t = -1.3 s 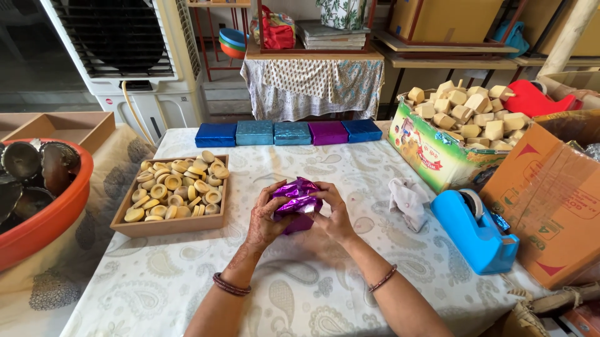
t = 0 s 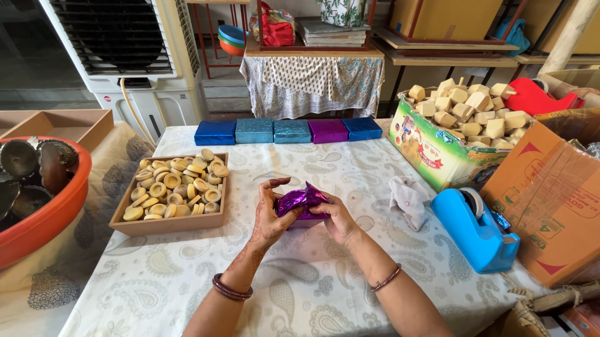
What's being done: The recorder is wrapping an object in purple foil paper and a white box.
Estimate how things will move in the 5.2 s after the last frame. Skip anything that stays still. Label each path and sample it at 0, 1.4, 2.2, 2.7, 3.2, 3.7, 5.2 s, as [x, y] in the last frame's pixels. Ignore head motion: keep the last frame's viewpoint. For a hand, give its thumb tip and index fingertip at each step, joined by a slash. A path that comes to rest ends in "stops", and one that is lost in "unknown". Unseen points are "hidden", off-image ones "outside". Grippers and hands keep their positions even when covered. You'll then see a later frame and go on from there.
purple foil-wrapped box: [302, 206] [309, 218] [307, 211] [306, 212] [303, 215] stops
left hand: [299, 209]/[284, 180] [302, 221]/[310, 207] [302, 213]/[303, 204] [299, 215]/[304, 205] [295, 212]/[303, 201] [296, 211]/[301, 205] [292, 211]/[298, 200]
right hand: [314, 209]/[306, 197] [311, 204]/[312, 203] [315, 212]/[311, 200] [315, 209]/[317, 208] [309, 221]/[311, 206] [310, 208]/[307, 203] [313, 221]/[305, 204]

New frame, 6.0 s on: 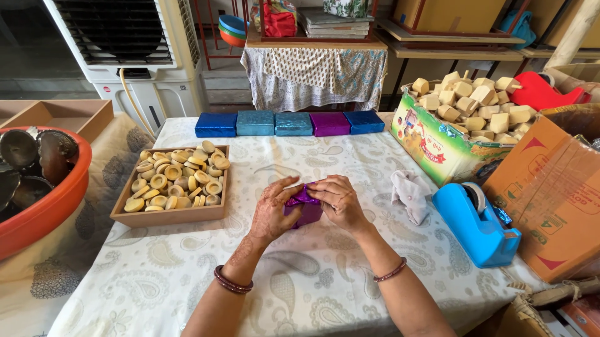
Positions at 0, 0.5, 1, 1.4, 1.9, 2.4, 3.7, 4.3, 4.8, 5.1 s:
right hand: [316, 200]/[308, 195] [316, 202]/[316, 181] [315, 202]/[309, 192] [316, 198]/[311, 196] [313, 200]/[312, 195] [313, 202]/[309, 197] [310, 207]/[314, 191] [314, 202]/[313, 203] stops

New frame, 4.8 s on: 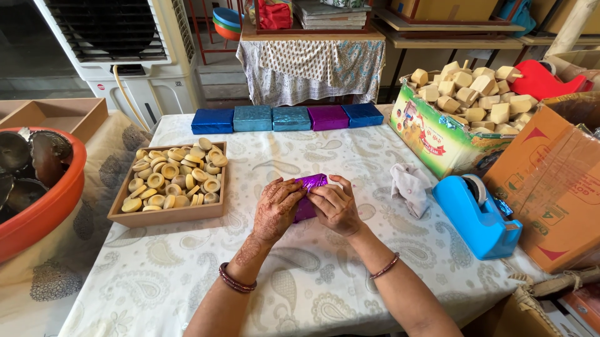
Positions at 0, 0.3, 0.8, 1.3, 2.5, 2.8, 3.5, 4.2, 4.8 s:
strip of clear tape: hidden hidden hidden hidden hidden [496, 193] [509, 220] [463, 222] [301, 192]
left hand: [298, 200]/[302, 190] [298, 201]/[302, 191] [305, 195]/[300, 183] stops
right hand: [313, 200]/[309, 197] [313, 198]/[309, 199] [313, 200]/[306, 195] [310, 197]/[307, 191] [497, 207]/[496, 213] [506, 201]/[504, 202] [513, 224]/[522, 213] [452, 222]/[462, 217] [303, 197]/[312, 192]

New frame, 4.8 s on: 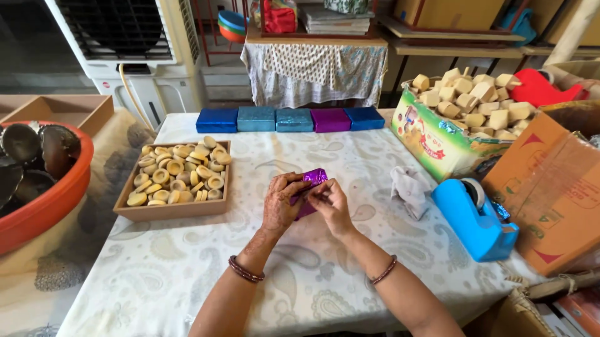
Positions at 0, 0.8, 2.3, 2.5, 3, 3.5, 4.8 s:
purple foil-wrapped box: [308, 191] [308, 192] [310, 188] [307, 186] [293, 201] [291, 200] [298, 206]
left hand: [304, 195]/[307, 181] [306, 195]/[308, 184] [304, 195]/[307, 183] [299, 200]/[308, 178] [319, 223]/[311, 177] [299, 200]/[288, 181] [289, 199]/[269, 181]
right hand: [311, 197]/[320, 192] [313, 195]/[321, 192] [318, 198]/[322, 191] [318, 194]/[324, 188] [342, 179]/[341, 178] [297, 212]/[302, 189] [313, 196]/[321, 186]

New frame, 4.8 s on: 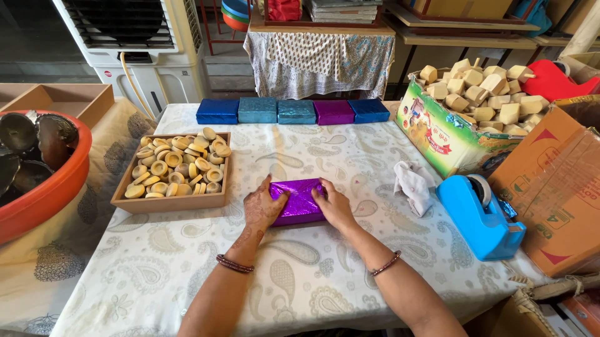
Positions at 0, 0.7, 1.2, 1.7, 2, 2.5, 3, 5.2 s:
purple foil-wrapped box: [297, 200] [310, 187] [298, 189] [295, 189] [304, 188] [285, 194] [293, 189] [296, 188]
white cloth: [412, 186] [412, 186] [412, 186] [412, 186] [413, 178] [302, 176] [305, 189] [300, 182]
left hand: [288, 193]/[268, 175] [289, 187]/[284, 170] [297, 203]/[287, 176] [296, 205]/[288, 181] [305, 208]/[287, 173] [295, 210]/[258, 165] [298, 209]/[260, 163] unknown
right hand: [313, 191]/[321, 180] [344, 172]/[337, 173] [301, 204]/[304, 186] [304, 195]/[314, 179] [400, 192]/[401, 180] [285, 202]/[289, 182] [326, 180]/[334, 186] [283, 208]/[286, 194]

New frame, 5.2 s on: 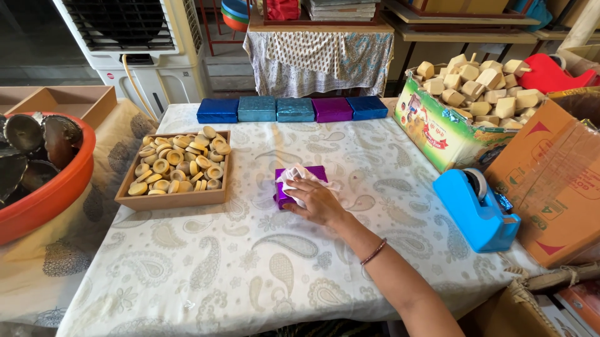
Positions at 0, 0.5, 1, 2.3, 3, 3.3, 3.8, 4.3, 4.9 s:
purple foil-wrapped box: [298, 185] [298, 185] [298, 185] [307, 115] [202, 92] [202, 88] [212, 93] [212, 94] [208, 91]
white cloth: [301, 182] [327, 174] [321, 175] [338, 170] stops
right hand: [285, 207]/[287, 193] [298, 190]/[314, 176] [296, 193]/[304, 178] [322, 127]/[319, 109] [218, 100]/[213, 83] [219, 90]/[216, 81] [223, 104]/[221, 89] [228, 101]/[220, 89] [301, 145]/[298, 128]

